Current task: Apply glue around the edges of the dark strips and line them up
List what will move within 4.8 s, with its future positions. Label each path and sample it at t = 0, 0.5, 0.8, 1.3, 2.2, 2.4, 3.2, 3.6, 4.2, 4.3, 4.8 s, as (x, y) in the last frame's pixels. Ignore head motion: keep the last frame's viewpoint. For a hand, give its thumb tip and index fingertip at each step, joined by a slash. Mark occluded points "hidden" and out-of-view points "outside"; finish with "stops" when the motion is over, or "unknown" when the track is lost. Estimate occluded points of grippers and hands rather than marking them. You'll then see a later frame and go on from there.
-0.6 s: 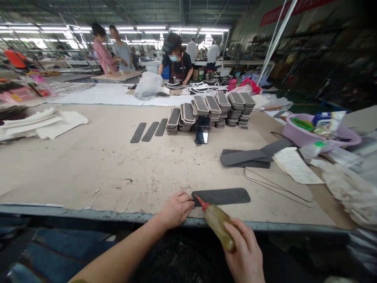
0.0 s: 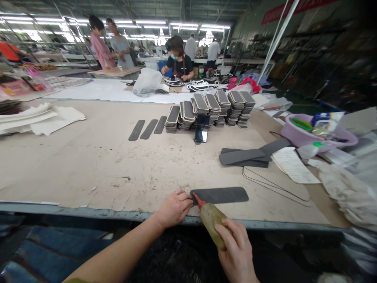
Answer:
glue bottle with red nozzle: (213, 222) (219, 222) (229, 221) (258, 221) (215, 224) (215, 230) (255, 235) (235, 230) (247, 227) (240, 228) (268, 219)
right hand: (228, 236)/(215, 227) (233, 236)/(219, 228) (241, 235)/(231, 227) (265, 233)/(260, 225) (230, 237)/(217, 229) (231, 244)/(218, 236) (265, 249)/(257, 239) (249, 247)/(238, 239) (258, 242)/(248, 231) (254, 243)/(244, 234) (276, 233)/(271, 223)

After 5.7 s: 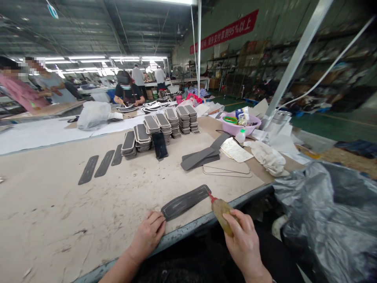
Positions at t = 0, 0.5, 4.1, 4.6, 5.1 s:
glue bottle with red nozzle: (223, 215) (241, 212) hidden hidden (241, 212)
dark rounded strip: (186, 202) (186, 201) (72, 176) stops
left hand: (164, 221)/(168, 221) (163, 222)/(168, 221) (187, 170)/(185, 165) (191, 168)/(190, 165) (180, 174)/(179, 176)
right hand: (231, 224)/(223, 216) (241, 216)/(250, 212) unknown

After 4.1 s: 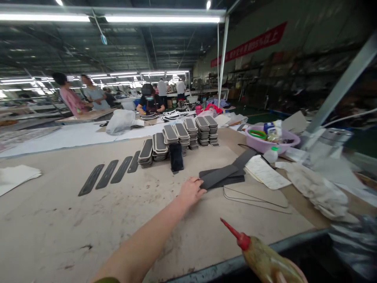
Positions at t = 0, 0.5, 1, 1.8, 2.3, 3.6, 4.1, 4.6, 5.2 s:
glue bottle with red nozzle: hidden hidden (291, 280) outside outside (254, 249) (217, 280) outside (256, 273)
dark rounded strip: (219, 176) (234, 175) (232, 191) (209, 244) (205, 241) (215, 242) (207, 244) (205, 247) (209, 247)
left hand: (206, 191)/(204, 183) (211, 188)/(209, 184) (199, 197)/(197, 198) (178, 261)/(184, 258) (179, 261)/(185, 257) (179, 259)/(186, 258) (179, 261)/(185, 260) (179, 261)/(184, 262) (181, 261)/(184, 258)

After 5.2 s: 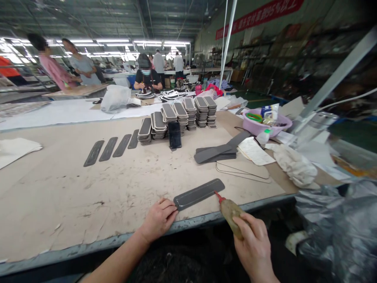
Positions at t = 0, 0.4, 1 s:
glue bottle with red nozzle: (232, 215) (205, 224) (235, 206)
right hand: (239, 225)/(234, 219) (219, 232)/(209, 228) (243, 215)/(238, 209)

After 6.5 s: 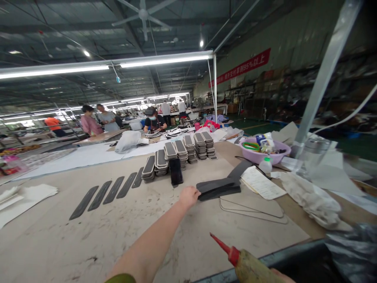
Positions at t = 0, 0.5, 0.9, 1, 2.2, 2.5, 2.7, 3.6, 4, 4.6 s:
glue bottle with red nozzle: hidden hidden (270, 282) (258, 282) outside outside (192, 282) (219, 281) (247, 278) outside
dark rounded strip: (216, 185) (207, 168) (210, 227) (214, 246) (200, 248) stops
left hand: (199, 193)/(199, 196) (193, 180)/(193, 183) (191, 244)/(191, 244) (191, 264)/(191, 264) (170, 265)/(176, 259) (169, 264)/(175, 263) (168, 265)/(173, 266) (167, 267)/(171, 269) (165, 269)/(171, 271) (165, 271)/(171, 270)

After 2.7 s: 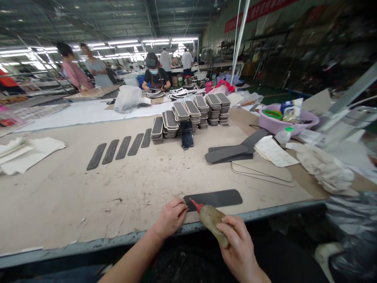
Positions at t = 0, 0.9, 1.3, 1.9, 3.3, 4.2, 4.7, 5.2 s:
glue bottle with red nozzle: (213, 222) (237, 222) (261, 222) (211, 225) (234, 231) (239, 229) (260, 219) (269, 230)
right hand: (226, 232)/(217, 228) (248, 235)/(238, 227) (267, 232)/(263, 226) (223, 235)/(215, 231) (244, 243)/(238, 238) (252, 242)/(243, 235) (267, 229)/(264, 222) (273, 240)/(273, 234)

